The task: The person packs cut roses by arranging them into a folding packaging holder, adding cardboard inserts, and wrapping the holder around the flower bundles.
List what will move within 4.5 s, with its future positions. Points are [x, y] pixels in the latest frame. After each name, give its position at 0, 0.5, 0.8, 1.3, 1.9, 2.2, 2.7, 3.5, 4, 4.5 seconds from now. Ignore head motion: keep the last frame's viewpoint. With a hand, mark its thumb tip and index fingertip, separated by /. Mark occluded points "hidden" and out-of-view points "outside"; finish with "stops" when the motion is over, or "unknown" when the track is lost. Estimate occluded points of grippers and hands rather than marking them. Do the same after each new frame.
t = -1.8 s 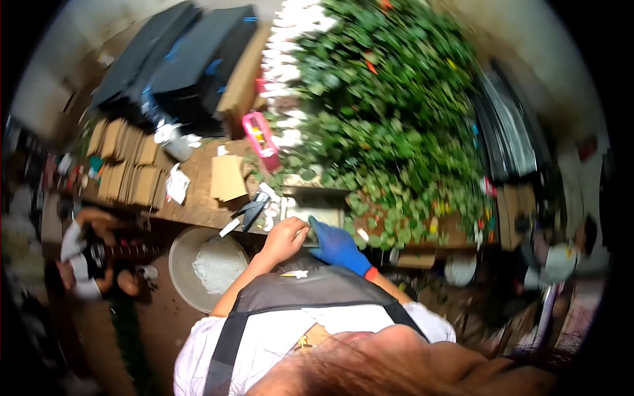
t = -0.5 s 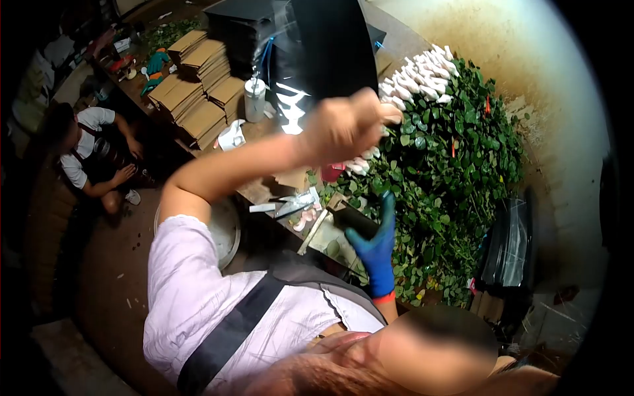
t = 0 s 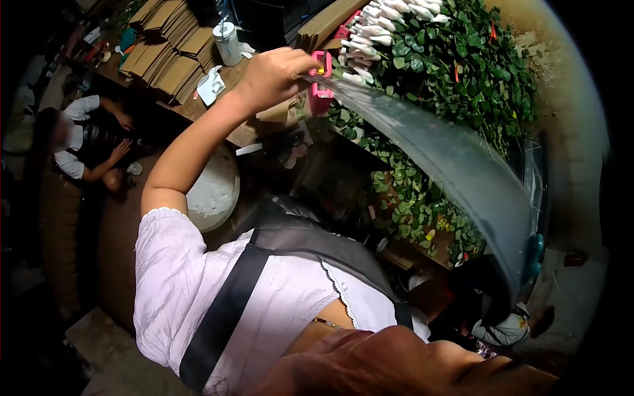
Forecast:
black corrugated sheet with clear film: [446, 158] [376, 182] [338, 178] [343, 173] [351, 156] [364, 148] [367, 148] [360, 159] [355, 168] [355, 168]
brown cardboard insert: [277, 112] [277, 112] [277, 112] [277, 112] [277, 112] [277, 112] [278, 81] [332, 164] stops
left hand: [311, 75]/[320, 63] [348, 186]/[346, 220] [313, 169]/[304, 167] [326, 189]/[342, 161] [325, 184]/[343, 156] [325, 182]/[337, 153] [326, 184]/[336, 160] [322, 175]/[330, 163] [317, 170]/[321, 165] [317, 177]/[325, 168]
right hand: [510, 246]/[531, 225] [403, 168]/[410, 164] [365, 154]/[368, 145] [358, 159]/[364, 140] [324, 199]/[327, 177] [287, 130]/[300, 104] [277, 87]/[283, 85] [337, 172]/[339, 180] [335, 172]/[342, 178] [341, 208]/[344, 196]

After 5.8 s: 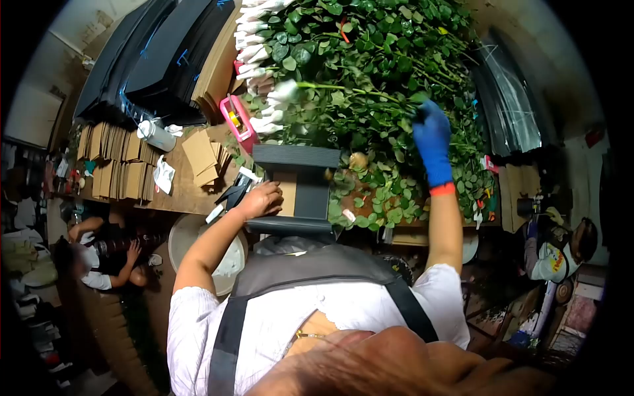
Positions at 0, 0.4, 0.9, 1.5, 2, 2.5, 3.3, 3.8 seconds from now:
long-stemmed rose: [367, 94] [359, 217] [362, 204] [352, 215] stops
small bunch of roses: hidden hidden hidden hidden hidden [346, 45] [331, 57] [325, 131]
left hand: [279, 209]/[279, 201] [279, 216]/[277, 177] [283, 215]/[286, 182] [281, 216]/[283, 207] stops
right hand: [415, 118]/[416, 106] [392, 214]/[387, 208] [388, 207]/[385, 203] [373, 132]/[378, 108] [382, 128]/[379, 116] [362, 149]/[365, 131] [369, 63]/[367, 59] [375, 118]/[372, 113]

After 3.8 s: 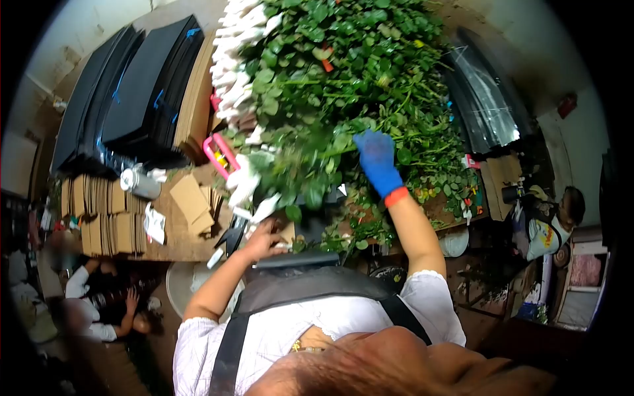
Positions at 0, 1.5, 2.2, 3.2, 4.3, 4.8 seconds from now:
small bunch of roses: [317, 163] [347, 195] [340, 224] [340, 223] [335, 236] [335, 236]
left hand: [285, 252]/[284, 243] [282, 250]/[278, 240] [280, 246]/[283, 226] [280, 249]/[278, 235] [283, 239]/[278, 221] [282, 232]/[285, 224]
right hand: [364, 144]/[360, 139] [387, 204]/[391, 185] [359, 222]/[350, 207] [357, 241]/[354, 226] [373, 228]/[365, 220] [342, 153]/[324, 146]

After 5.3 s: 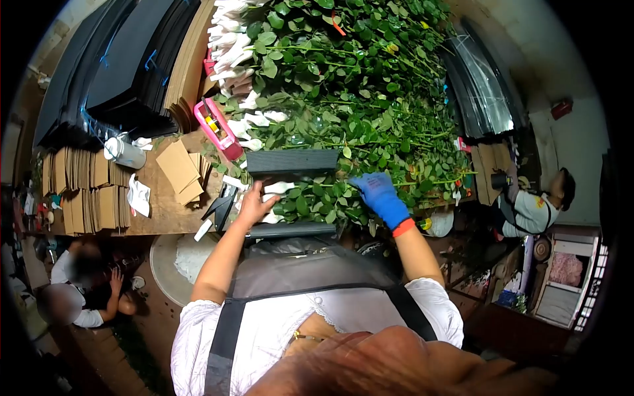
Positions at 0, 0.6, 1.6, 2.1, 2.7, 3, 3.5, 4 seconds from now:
long-stemmed rose: [322, 54] [328, 56] [325, 185] [324, 173] [382, 191] [437, 162] [343, 113] [347, 121]
right hand: [359, 190]/[348, 182] [343, 75]/[344, 69] [335, 197]/[333, 177] [308, 188]/[314, 182] [375, 193]/[371, 173] [411, 168]/[416, 136] [346, 119]/[350, 94] [336, 122]/[344, 115]

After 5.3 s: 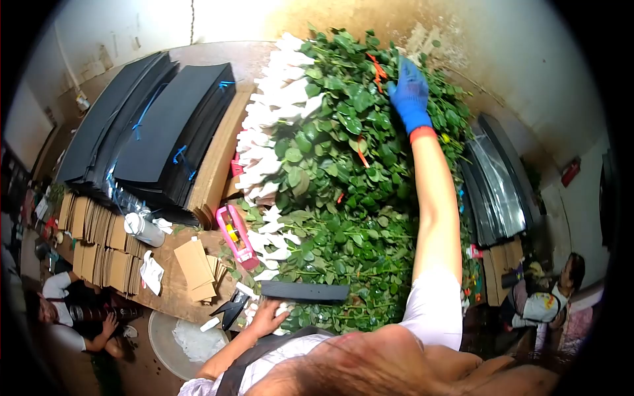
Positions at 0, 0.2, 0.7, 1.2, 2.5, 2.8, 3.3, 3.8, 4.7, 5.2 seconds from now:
long-stemmed rose: [367, 89] [364, 90] [332, 211] [350, 300] hidden hidden hidden hidden hidden hidden
white foam bud net: hidden hidden hidden hidden [279, 329] [279, 329] [279, 329] [279, 329] [279, 329] [230, 331]
white foam bud net: hidden hidden hidden hidden [279, 320] [279, 320] [279, 320] [280, 321] [260, 322] hidden
left hand: [287, 314]/[284, 301] [288, 314]/[284, 302] [287, 314]/[282, 301] [286, 311]/[283, 301] [273, 302]/[266, 302] [269, 298]/[268, 303] [277, 312]/[270, 313] [277, 324]/[270, 319] [267, 322]/[265, 326] [234, 338]/[228, 333]
right hand: [392, 83]/[399, 62] [389, 85]/[388, 82] [378, 191]/[360, 185] [366, 306]/[364, 297] [303, 305]/[308, 294] [299, 306]/[306, 290] [299, 314]/[308, 298] [298, 321]/[304, 297] [296, 328]/[300, 326] [291, 327]/[296, 325]

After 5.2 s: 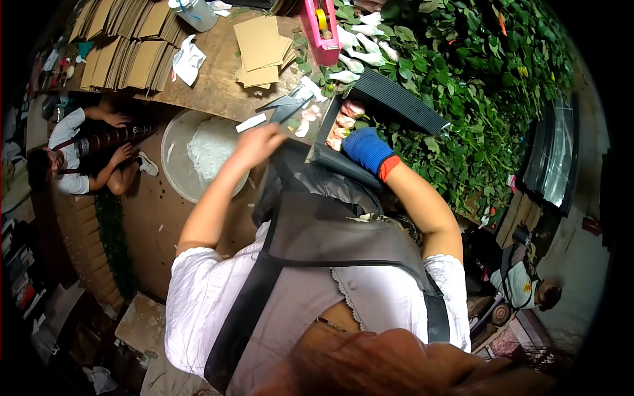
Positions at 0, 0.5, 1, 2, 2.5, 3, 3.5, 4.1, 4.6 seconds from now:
black corrugated sheet: hidden hidden hidden hidden hidden hidden outside [451, 69] [400, 86]
left hand: [281, 142]/[274, 135] [335, 147]/[339, 112] [339, 143]/[339, 111] [348, 129]/[338, 104] [350, 122]/[344, 108] [351, 121]/[340, 101] outside [375, 138]/[371, 118] [329, 136]/[314, 139]
right hand: [348, 147]/[353, 147] [354, 142]/[358, 134] [347, 141]/[353, 136] [357, 125]/[362, 119] [369, 126]/[369, 114] [361, 127]/[359, 110] [395, 141]/[396, 122] [418, 134]/[417, 134] [372, 159]/[369, 148]

